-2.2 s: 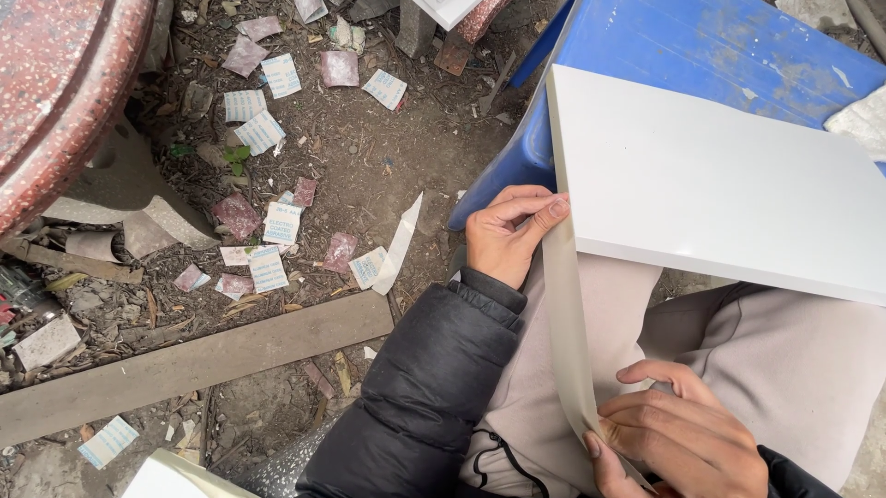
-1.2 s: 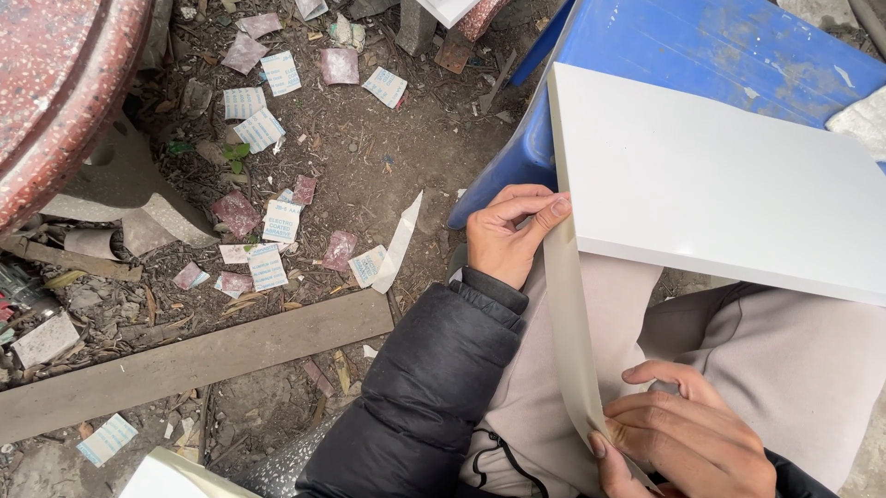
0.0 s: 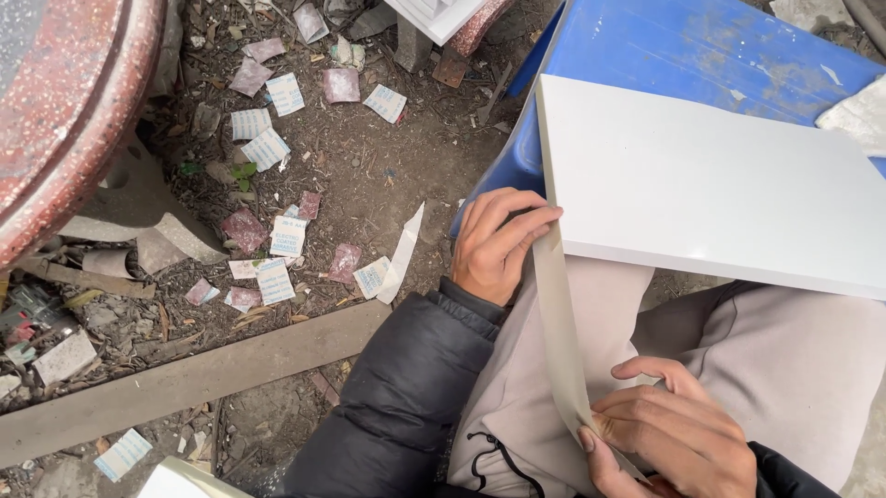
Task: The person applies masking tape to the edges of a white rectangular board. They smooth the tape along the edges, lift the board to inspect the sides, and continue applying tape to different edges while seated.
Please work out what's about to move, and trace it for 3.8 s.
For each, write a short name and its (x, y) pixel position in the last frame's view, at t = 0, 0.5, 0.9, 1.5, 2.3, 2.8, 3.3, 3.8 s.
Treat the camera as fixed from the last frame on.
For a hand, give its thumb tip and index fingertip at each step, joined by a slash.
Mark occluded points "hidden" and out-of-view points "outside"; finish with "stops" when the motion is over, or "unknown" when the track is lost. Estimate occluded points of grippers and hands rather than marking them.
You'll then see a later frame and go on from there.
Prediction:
white rectangular board: (713, 184) (719, 183) (724, 185) (727, 187) (742, 191) (746, 190) (769, 193) (787, 197)
long masking tape strip: (558, 332) (561, 331) (564, 329) (570, 333) (613, 352) (635, 333) (654, 303) (662, 297)
left hand: (534, 218)/(557, 209) (542, 222)/(557, 218) (537, 213)/(558, 199) (533, 223)/(562, 211) (553, 248)/(566, 234) (559, 246)/(567, 237) stops
right hand: (580, 418)/(602, 446) (586, 422)/(606, 448) (588, 422)/(608, 445) (599, 422)/(616, 449) (648, 412)/(674, 441) (697, 372)/(706, 397) (724, 315)/(718, 324) (727, 306)/(728, 288)

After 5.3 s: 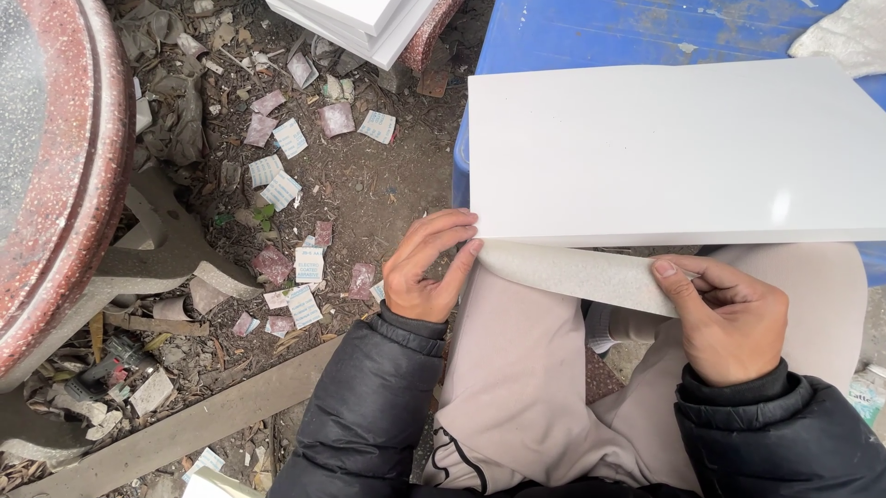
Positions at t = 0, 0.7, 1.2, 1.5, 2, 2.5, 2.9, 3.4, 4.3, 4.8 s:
long masking tape strip: (581, 274) (584, 277) (573, 306) (532, 327) (553, 324) (579, 303) (577, 297) (583, 283) (581, 297) (577, 278)
left hand: (474, 240)/(475, 232) (490, 248)/(479, 234) (495, 253)/(497, 236) (484, 257)/(485, 248) (475, 248)/(478, 243) (477, 245)/(474, 245) (475, 246)/(481, 223) (478, 248)/(474, 242) (473, 232)/(483, 228) (475, 230)/(481, 228)
right hand: (660, 265)/(663, 258) (666, 266)/(668, 260) (634, 333)/(637, 329) (578, 397)/(597, 398) (613, 360)/(618, 366) (651, 316)/(658, 308) (656, 309)/(658, 302) (664, 281)/(665, 283) (661, 311)/(652, 318) (659, 289)/(655, 284)

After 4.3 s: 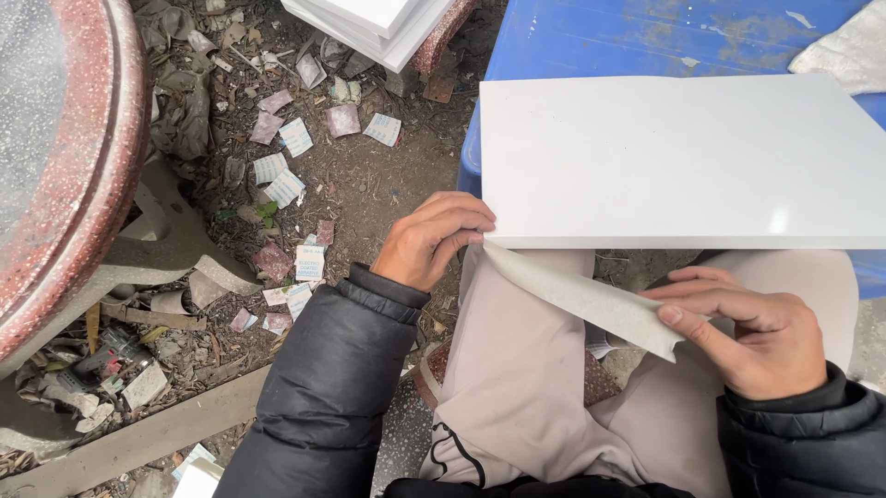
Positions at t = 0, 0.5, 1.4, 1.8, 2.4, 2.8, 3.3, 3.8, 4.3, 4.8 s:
white rectangular board: (677, 160) (677, 158) (675, 156) (676, 157) (672, 157) (674, 156) (670, 134) (666, 130) (658, 143) (658, 143)
long masking tape strip: (584, 297) (580, 280) (494, 265) (498, 281) (498, 277) (504, 282) (526, 282) (614, 281) (749, 314) outside
left hand: (481, 232)/(491, 228) (483, 229)/(489, 227) (486, 229)/(491, 226) (489, 234)/(491, 228) (488, 241)/(490, 231) (493, 237)/(490, 239) (505, 240)/(497, 247) (504, 248)/(498, 225) (726, 317)/(708, 285) (787, 336)/(799, 296)
right hand: (662, 313)/(653, 321) (660, 294)/(655, 289) (497, 245)/(524, 245) (503, 243)/(516, 250) (511, 239)/(510, 254) (516, 240)/(516, 255) (542, 243)/(538, 258) (624, 249)/(629, 230) (774, 258)/(832, 213) outside

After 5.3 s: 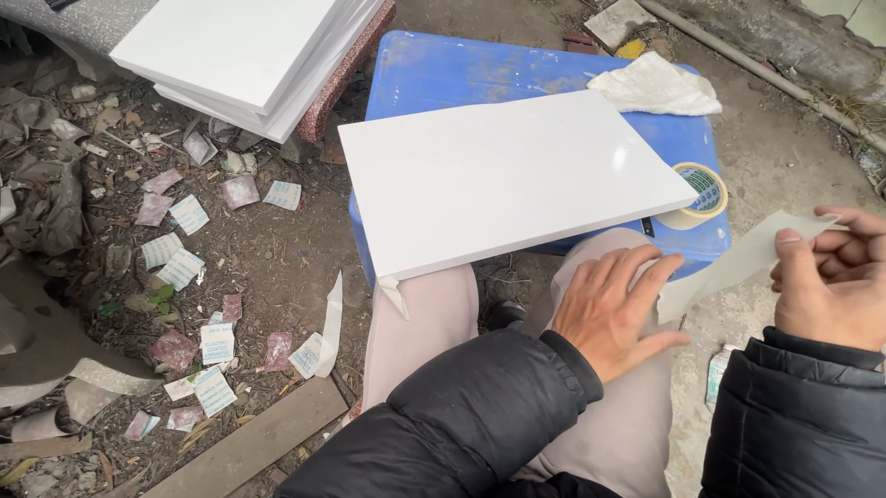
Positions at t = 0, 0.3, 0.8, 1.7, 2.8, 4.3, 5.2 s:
white rectangular board: (504, 180) (504, 180) (504, 180) (533, 171) (602, 118) (691, 118) (678, 114)
long masking tape strip: (738, 263) (732, 264) (699, 301) stops
masking tape piece with ragged end: (393, 295) (393, 295) (393, 295) (409, 278) (586, 240) (838, 172) (805, 179)
left hand: (686, 336)/(674, 259) (679, 368)/(666, 323) (675, 363)/(674, 337) (383, 273)/(389, 243) (536, 258)/(530, 219) (718, 184)/(728, 194) (697, 193)/(703, 200)
right hand: (784, 229)/(817, 217) (777, 244)/(801, 234) (862, 273)/(878, 288) (522, 199)/(525, 213) (588, 244)/(592, 232) (863, 113)/(881, 126) (816, 123)/(834, 132)

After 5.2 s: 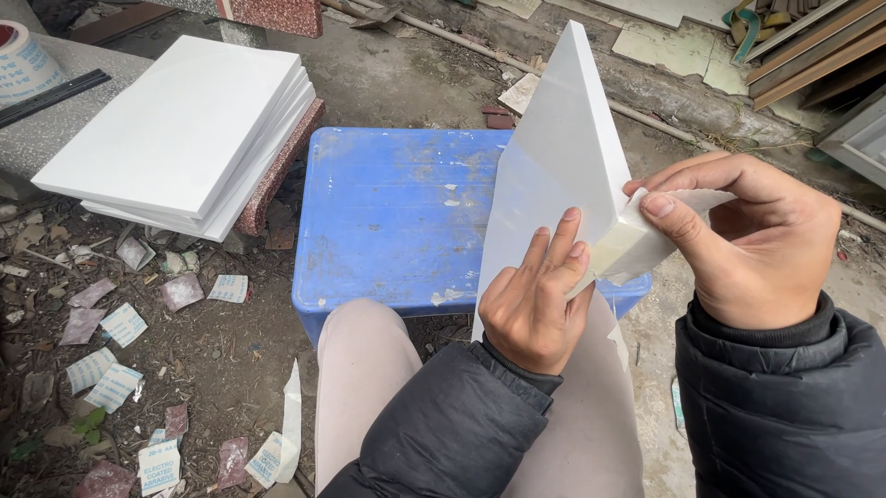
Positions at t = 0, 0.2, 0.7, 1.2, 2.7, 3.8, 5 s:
white rectangular board: (559, 183) (557, 181) (548, 182) (551, 181) (536, 188) (521, 196) (520, 202)
masking tape piece with ragged end: (651, 231) (645, 236) (615, 250) (619, 256) (598, 288) (556, 326) (512, 341)
left hand: (578, 251)/(580, 258) (581, 261)/(576, 260) (575, 270)/(549, 279) (569, 269)/(569, 262) (542, 298)/(560, 293) (501, 337)/(527, 317) (523, 348)/(499, 293)
right hand: (641, 190)/(656, 195) (637, 193)/(655, 200) (614, 210)/(629, 216) (621, 211)/(638, 223) (574, 254)/(592, 259) (590, 264)/(620, 263) (531, 332)/(526, 294)

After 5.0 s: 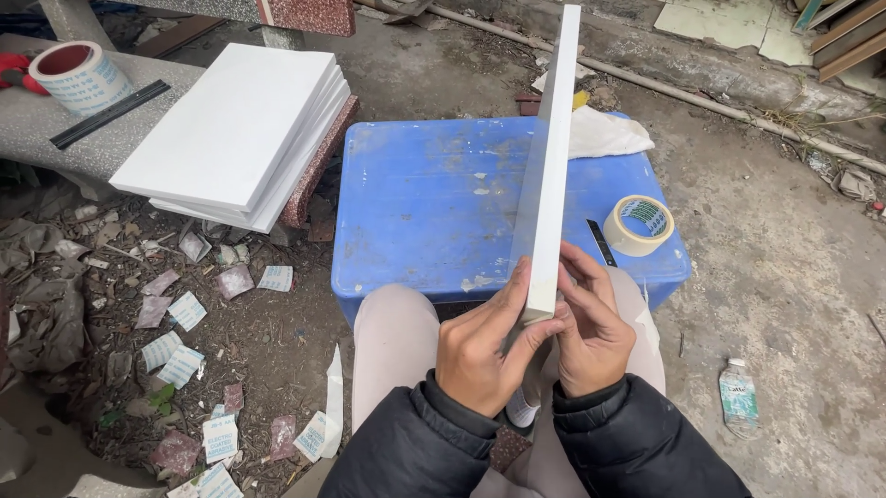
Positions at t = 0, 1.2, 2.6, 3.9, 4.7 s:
white rectangular board: (545, 180) (538, 173) (556, 168) (539, 255) (512, 251)
cream masking tape roll: (640, 225) (640, 225) (640, 225) hidden (672, 278)
left hand: (550, 322)/(525, 268) (534, 296)/(502, 244) (545, 276)/(521, 242) (406, 328)/(401, 312) (406, 346)/(400, 320)
right hand: (558, 307)/(553, 271) (551, 307)/(552, 263) (565, 104)/(570, 108) (663, 273)/(672, 275) (636, 278)/(652, 266)

